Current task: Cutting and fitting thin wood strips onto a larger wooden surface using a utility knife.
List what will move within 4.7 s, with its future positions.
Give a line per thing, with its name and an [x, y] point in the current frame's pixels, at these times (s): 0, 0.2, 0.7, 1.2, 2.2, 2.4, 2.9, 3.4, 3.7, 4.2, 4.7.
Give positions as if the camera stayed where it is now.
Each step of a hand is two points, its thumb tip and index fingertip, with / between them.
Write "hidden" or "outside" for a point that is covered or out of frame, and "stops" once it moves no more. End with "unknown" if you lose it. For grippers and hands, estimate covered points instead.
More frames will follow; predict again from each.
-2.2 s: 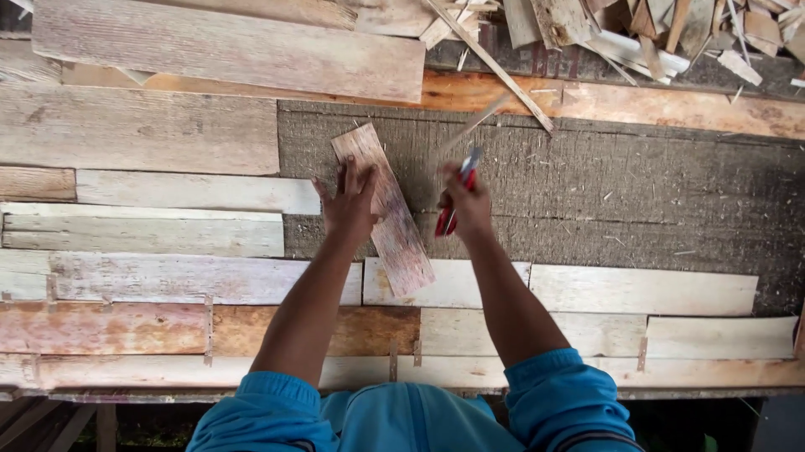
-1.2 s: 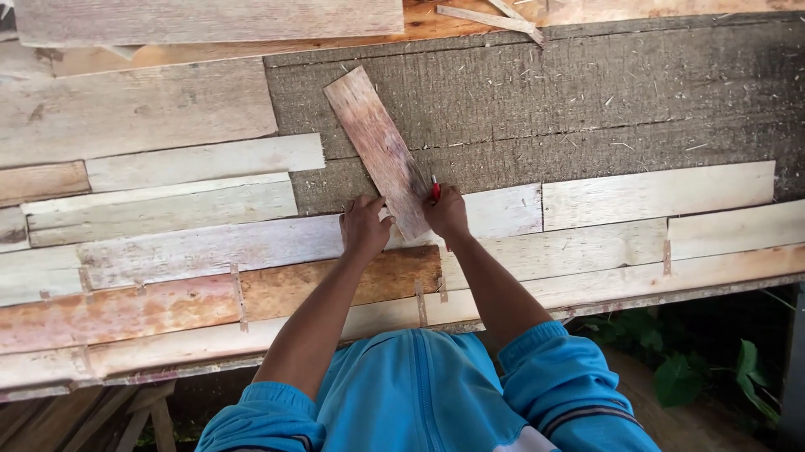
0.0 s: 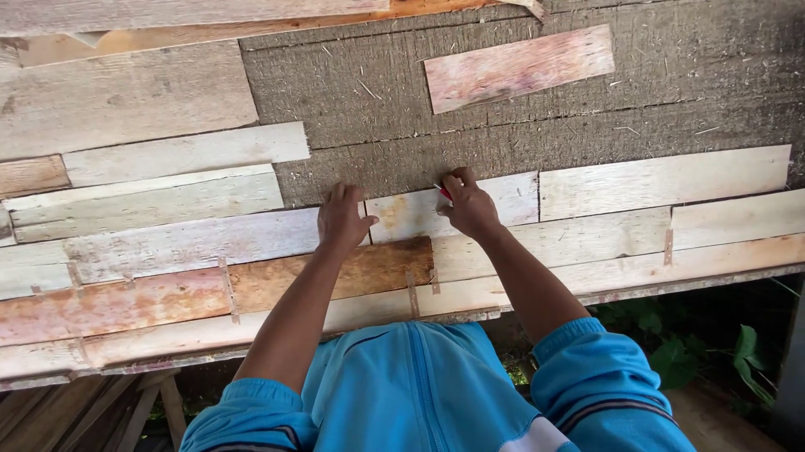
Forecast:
red utility knife: [445, 192] [443, 192] [445, 185] [445, 185] [442, 186] [440, 187] [440, 187] [439, 241] [440, 241] [440, 246] [454, 248]
left hand: [374, 216]/[360, 196] [377, 217]/[364, 200] [375, 207]/[363, 193] [374, 209]/[363, 193] [367, 216]/[358, 194] [367, 218]/[359, 195] [367, 216]/[359, 196] [395, 295]/[387, 256] [394, 298]/[388, 258] [413, 288]/[390, 260] [427, 264]/[380, 250]
right hand: [441, 213]/[443, 185] [439, 212]/[445, 187] [438, 206]/[447, 182] [439, 208]/[446, 184] [437, 208]/[443, 185] [437, 208]/[443, 186] [436, 208]/[442, 185] [431, 260]/[443, 244] [429, 261]/[444, 244] [434, 264]/[445, 248] [433, 249]/[440, 242]

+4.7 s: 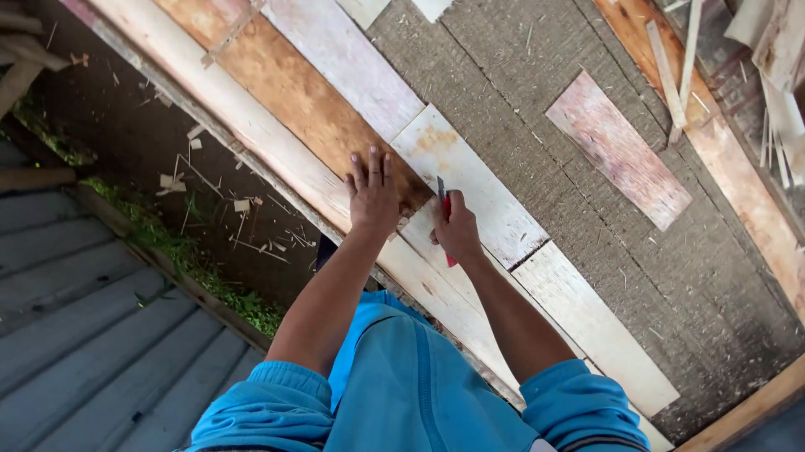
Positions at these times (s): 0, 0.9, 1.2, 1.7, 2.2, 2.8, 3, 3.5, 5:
red utility knife: [447, 216] [409, 155] [408, 153] [420, 168] [431, 179] [448, 197] [452, 201] [410, 157] [442, 194]
left hand: [405, 210]/[386, 157] [404, 204]/[386, 151] [399, 199]/[387, 151] [407, 205]/[387, 149] [406, 207]/[386, 150] [408, 205]/[387, 151] [407, 204]/[388, 150] [406, 205]/[387, 151] [402, 185]/[388, 152]
right hand: [434, 198]/[439, 202] [409, 160]/[413, 161] [408, 163]/[414, 162] [421, 180]/[425, 180] [436, 192]/[439, 192] [454, 204]/[458, 207] [458, 207]/[462, 212] [410, 164]/[419, 168] [449, 203]/[453, 207]

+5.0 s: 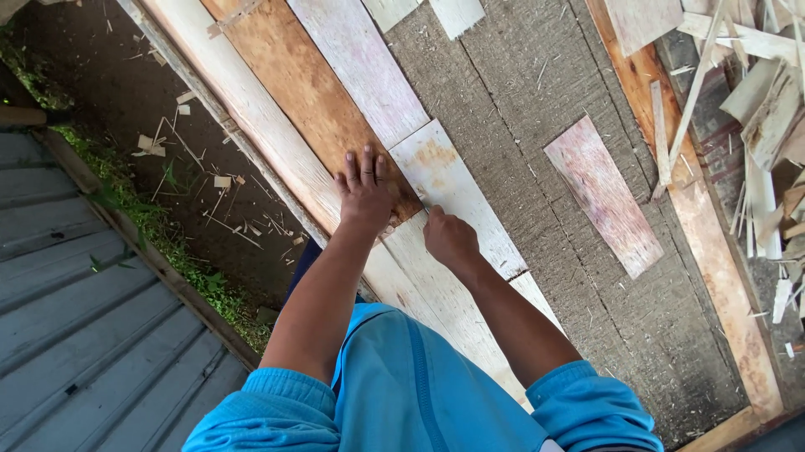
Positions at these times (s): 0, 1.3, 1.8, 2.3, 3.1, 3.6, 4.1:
red utility knife: [428, 211] [430, 185] [406, 126] [417, 117] [433, 122] [427, 145] [424, 147]
right hand: [433, 221]/[436, 225] [416, 190]/[430, 176] [389, 130]/[422, 106] [397, 120]/[416, 118] [400, 114]/[430, 119] [401, 142]/[436, 127] [401, 143]/[435, 128]

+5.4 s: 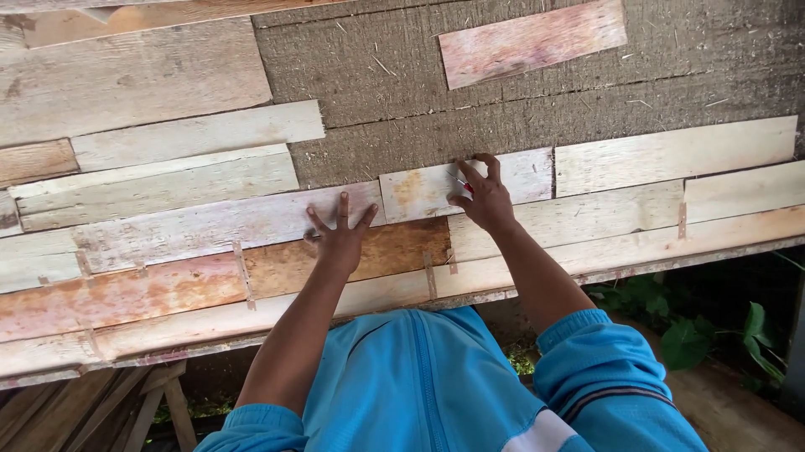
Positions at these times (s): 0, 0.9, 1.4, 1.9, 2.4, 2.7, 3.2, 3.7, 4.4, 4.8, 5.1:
red utility knife: [467, 187] [496, 142] [522, 87] [477, 135] [447, 184] [441, 181] [461, 177] [478, 181] stops
pinkish wood strip: [532, 43] [532, 43] [533, 35] [472, 81] [437, 133] [430, 126] [395, 144] [388, 154] stops
left hand: [345, 244]/[372, 208] [388, 179]/[382, 152] [415, 126]/[409, 100] [388, 118]/[386, 115] [357, 174]/[355, 167] [353, 176]/[350, 169] [310, 175]/[310, 165] [309, 185]/[302, 175] [313, 188]/[302, 177] stops
right hand: [450, 203]/[458, 162] [485, 117]/[487, 118] [522, 56]/[519, 72] [471, 108]/[473, 113] [433, 162]/[438, 165] [429, 156]/[435, 158] [452, 149]/[463, 158] [467, 160]/[480, 158] stops

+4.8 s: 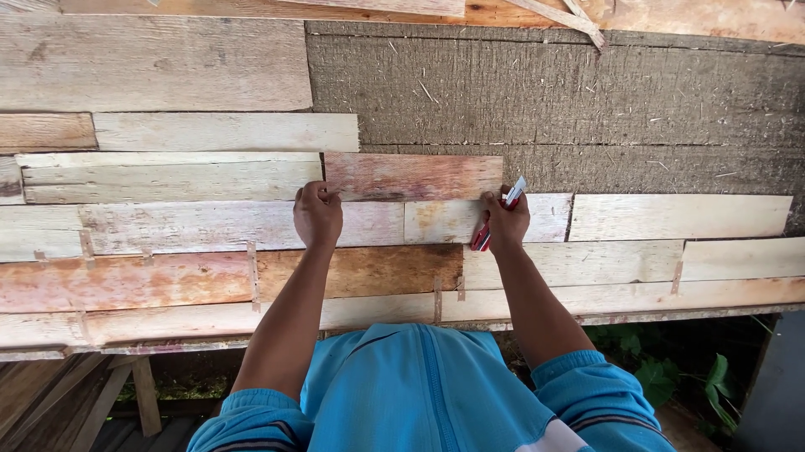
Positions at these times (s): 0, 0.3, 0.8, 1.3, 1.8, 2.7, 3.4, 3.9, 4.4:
left hand: [337, 197]/[327, 188] [338, 199]/[327, 188] [338, 199]/[326, 184] [338, 199]/[325, 184] [338, 199]/[325, 183] [332, 196]/[328, 191] [340, 197]/[324, 169] stops

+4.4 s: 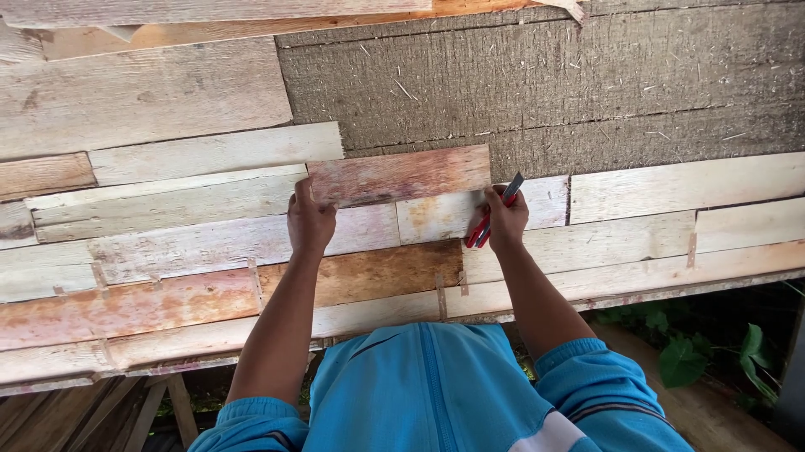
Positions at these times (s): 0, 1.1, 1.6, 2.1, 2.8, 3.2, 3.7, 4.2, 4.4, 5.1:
red utility knife: [494, 211] [516, 167] [468, 139] [437, 125] [396, 78] [369, 47] [368, 45] [368, 40] [371, 43] [382, 58]
pinkish wood strip: [399, 176] [427, 144] [401, 172] [408, 149] [400, 118] stops
left hand: [334, 206]/[313, 180] [368, 167]/[350, 147] [384, 168]/[382, 165] [387, 155]/[385, 155] [389, 107]/[354, 40] [391, 111]/[354, 43] [392, 110]/[354, 44] [391, 108]/[354, 45] stops
right hand: [484, 189]/[492, 190] [517, 144]/[519, 146] [454, 114]/[461, 111] [435, 137]/[438, 134] [387, 76]/[397, 78] [367, 47]/[377, 57] [368, 46]/[375, 55] [365, 50]/[374, 59] [367, 55]/[377, 66] [374, 62]/[382, 70]

